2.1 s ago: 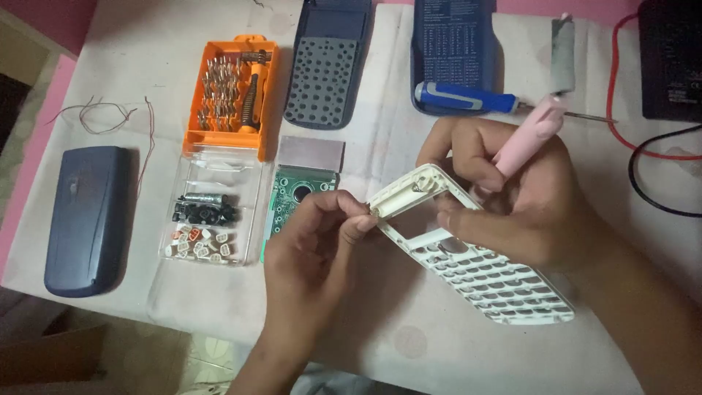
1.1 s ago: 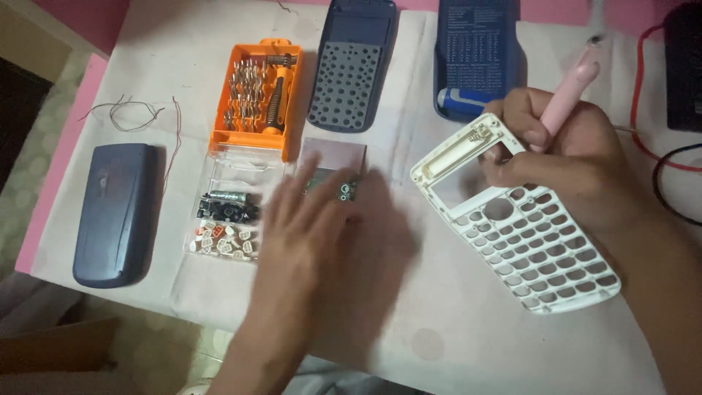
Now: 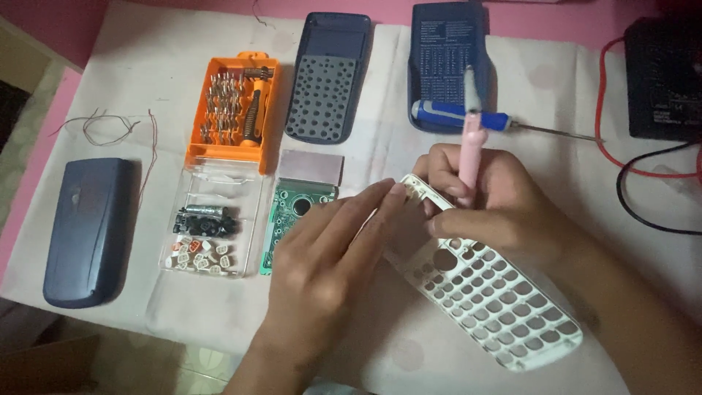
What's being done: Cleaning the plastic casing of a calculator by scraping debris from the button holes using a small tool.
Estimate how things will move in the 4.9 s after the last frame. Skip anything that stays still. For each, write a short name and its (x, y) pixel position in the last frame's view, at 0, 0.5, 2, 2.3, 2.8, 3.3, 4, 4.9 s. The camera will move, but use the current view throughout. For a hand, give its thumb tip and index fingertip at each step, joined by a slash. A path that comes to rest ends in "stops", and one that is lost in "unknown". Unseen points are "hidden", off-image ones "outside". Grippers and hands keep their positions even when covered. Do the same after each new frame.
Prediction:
white calculator front casing: (469, 279) (489, 287) (470, 280) (470, 286) (471, 288) (471, 287) (474, 294) (453, 275)
pink scraping tool: (472, 155) (458, 156) (469, 186) (461, 192) (468, 192) (465, 188) (455, 200) (558, 179)
left hand: (383, 222)/(403, 189) (397, 230)/(407, 205) (400, 204)/(407, 207) (393, 211)/(396, 215) (398, 210)/(404, 219) (395, 211)/(403, 220) (390, 215)/(404, 227) (401, 229)/(413, 198)
right hand: (428, 228)/(469, 202) (434, 232)/(464, 201) (438, 238)/(472, 220) (427, 239)/(464, 227) (435, 240)/(471, 227) (434, 234)/(471, 224) (432, 238)/(463, 233) (443, 220)/(506, 218)

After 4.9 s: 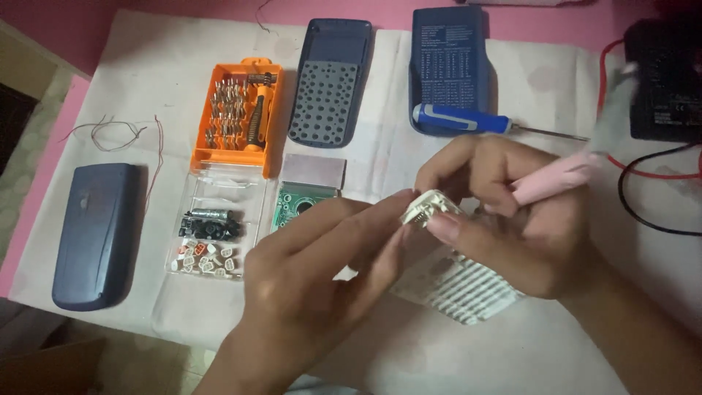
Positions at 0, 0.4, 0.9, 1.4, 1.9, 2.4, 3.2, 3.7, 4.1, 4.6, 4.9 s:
white calculator front casing: (452, 274) (445, 259) (459, 296) (460, 324) (460, 312) (480, 299) (493, 287) (484, 280) (436, 272) (434, 287) (437, 288)
pink scraping tool: (554, 179) (612, 197) (603, 244) (526, 231) (500, 200) (478, 148) (467, 150) (465, 148) (505, 138) (509, 136) (515, 132)
left hand: (400, 230)/(411, 199) (395, 214)/(393, 190) (426, 238)/(425, 211) (424, 254)/(425, 232) (412, 246)/(418, 231) (383, 236)/(409, 209) (382, 229)/(409, 217) (389, 235)/(401, 213) (400, 207)/(410, 200) (414, 218)/(421, 220) (415, 219)/(422, 221)
right hand: (441, 220)/(504, 218) (432, 195)/(537, 215) (435, 221)/(574, 249) (442, 235)/(504, 245) (427, 228)/(452, 226) (424, 213)/(483, 197) (419, 203)/(473, 201) (412, 202)/(466, 197) (423, 204)/(492, 181) (432, 202)/(493, 185) (430, 199)/(501, 178)

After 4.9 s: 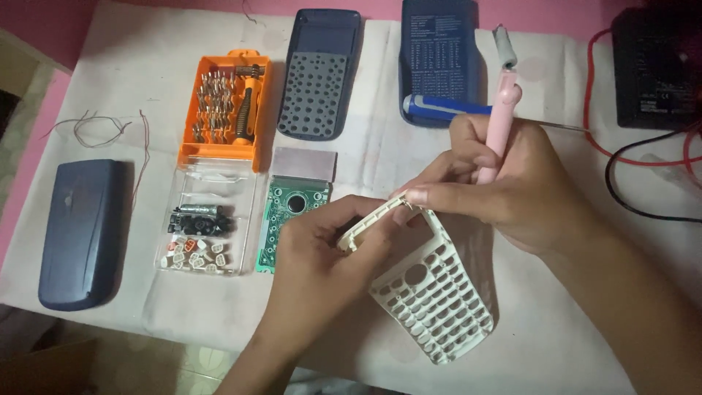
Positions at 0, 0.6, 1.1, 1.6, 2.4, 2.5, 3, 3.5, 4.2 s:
white calculator front casing: (423, 283) (422, 279) (429, 278) (446, 257) (461, 253) (476, 252) (474, 250) (466, 252) (464, 249)
pink scraping tool: (500, 124) (512, 120) (502, 124) (505, 108) (475, 115) (471, 119) (497, 121) (436, 166) (432, 154)
left hand: (400, 214)/(408, 216) (402, 214)/(406, 224) (397, 217)/(411, 217) (364, 229)/(366, 181) (332, 215)/(351, 202) (367, 227)/(362, 206) (387, 259)/(394, 237) (405, 264)/(400, 252) (397, 263)/(386, 259)
right hand: (416, 193)/(486, 171) (415, 194)/(493, 177) (416, 192)/(483, 175) (436, 167)/(492, 156) (426, 162)/(475, 155) (425, 174)/(483, 156) (509, 87)/(464, 135) (405, 167)/(406, 205) (409, 150)/(405, 183)

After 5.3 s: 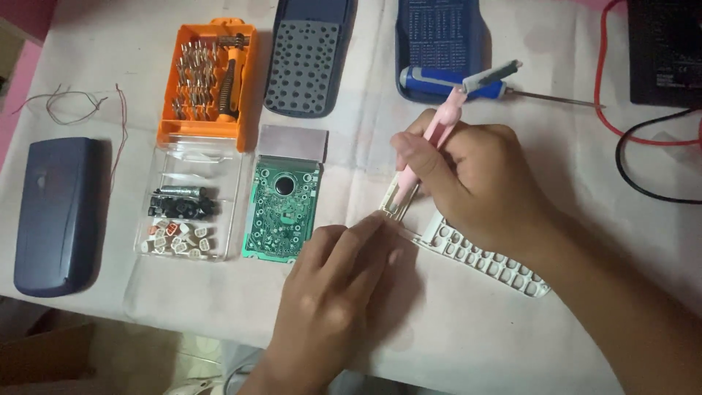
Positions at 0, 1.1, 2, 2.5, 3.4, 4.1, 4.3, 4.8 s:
white calculator front casing: (466, 234) (475, 233) (482, 231) (544, 290) (441, 300) (438, 301) stops
pink scraping tool: (433, 137) (449, 125) (485, 119) (472, 120) (435, 174) (424, 176) stops
left hand: (393, 252)/(394, 237) (394, 252)/(392, 243) (397, 249)/(399, 228) (385, 241)/(374, 218) (354, 245)/(322, 205) (364, 239)/(343, 202) stops
right hand: (403, 137)/(395, 187) (423, 113)/(417, 159) (458, 88)/(465, 154) (434, 144)/(441, 160) (409, 218)/(425, 212) (391, 213)/(409, 210) (391, 209)/(413, 210) (391, 217)/(399, 211)

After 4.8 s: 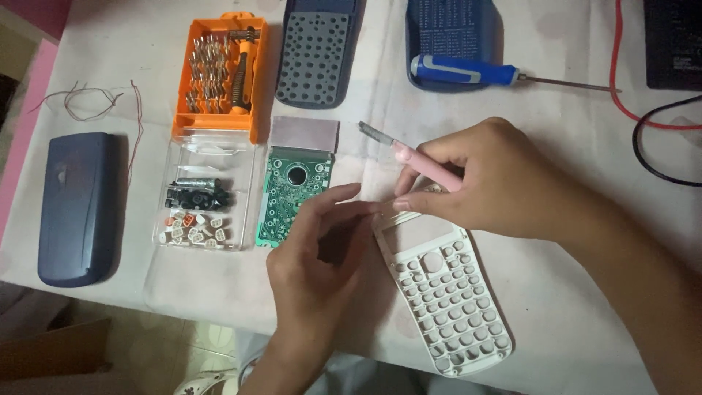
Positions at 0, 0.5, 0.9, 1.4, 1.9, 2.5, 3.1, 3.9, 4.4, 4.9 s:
pink scraping tool: (429, 168) (418, 173) (414, 175) (417, 172) (417, 172) (423, 164) (428, 151) (426, 150) (421, 166) (417, 169)
left hand: (370, 225)/(354, 192) (369, 219)/(356, 192) (369, 220)/(356, 193) (366, 220)/(360, 198) (369, 222)/(355, 194) (360, 218)/(355, 206) (351, 210)/(367, 216) (363, 215)/(374, 228) (378, 216)/(374, 228) (370, 215)/(354, 205)
right hand: (397, 206)/(405, 200) (382, 213)/(390, 204) (379, 215)/(390, 206) (384, 206)/(388, 207) (383, 207)/(389, 203) (389, 199)/(392, 197) (387, 186)/(392, 186) (386, 185)/(391, 182) (389, 211)/(395, 206) (398, 209)/(391, 207)

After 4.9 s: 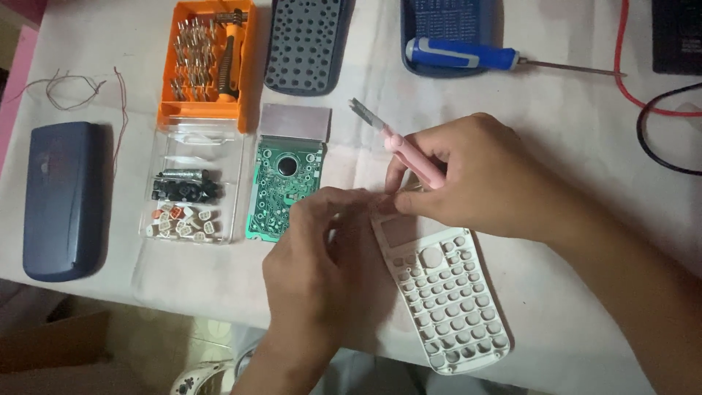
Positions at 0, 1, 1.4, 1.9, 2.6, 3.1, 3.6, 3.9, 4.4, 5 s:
white calculator front casing: (441, 281) (437, 279) (435, 279) (437, 273) (405, 236) (411, 232) (398, 232) (394, 232) (399, 232) (393, 236)
pink scraping tool: (417, 161) (419, 159) (426, 153) (445, 123) (488, 85) (517, 61) (475, 130) (459, 150) (490, 134) (463, 125)
left hand: (367, 211)/(350, 200) (375, 240)/(370, 205) (372, 223)/(370, 207) (373, 216)/(380, 200) (382, 156)/(404, 136) (398, 249)/(380, 185) (445, 319)/(409, 254) (444, 316)/(402, 260) (452, 319)/(407, 261) (405, 240)/(386, 206)
right hand: (397, 204)/(389, 201) (379, 202)/(392, 198) (382, 193)/(393, 189) (393, 146)/(391, 137) (429, 95)/(431, 92) (485, 23)/(471, 57) (389, 124)/(409, 134) (380, 143)/(398, 151) (427, 134)/(446, 154) (464, 68)/(427, 151)

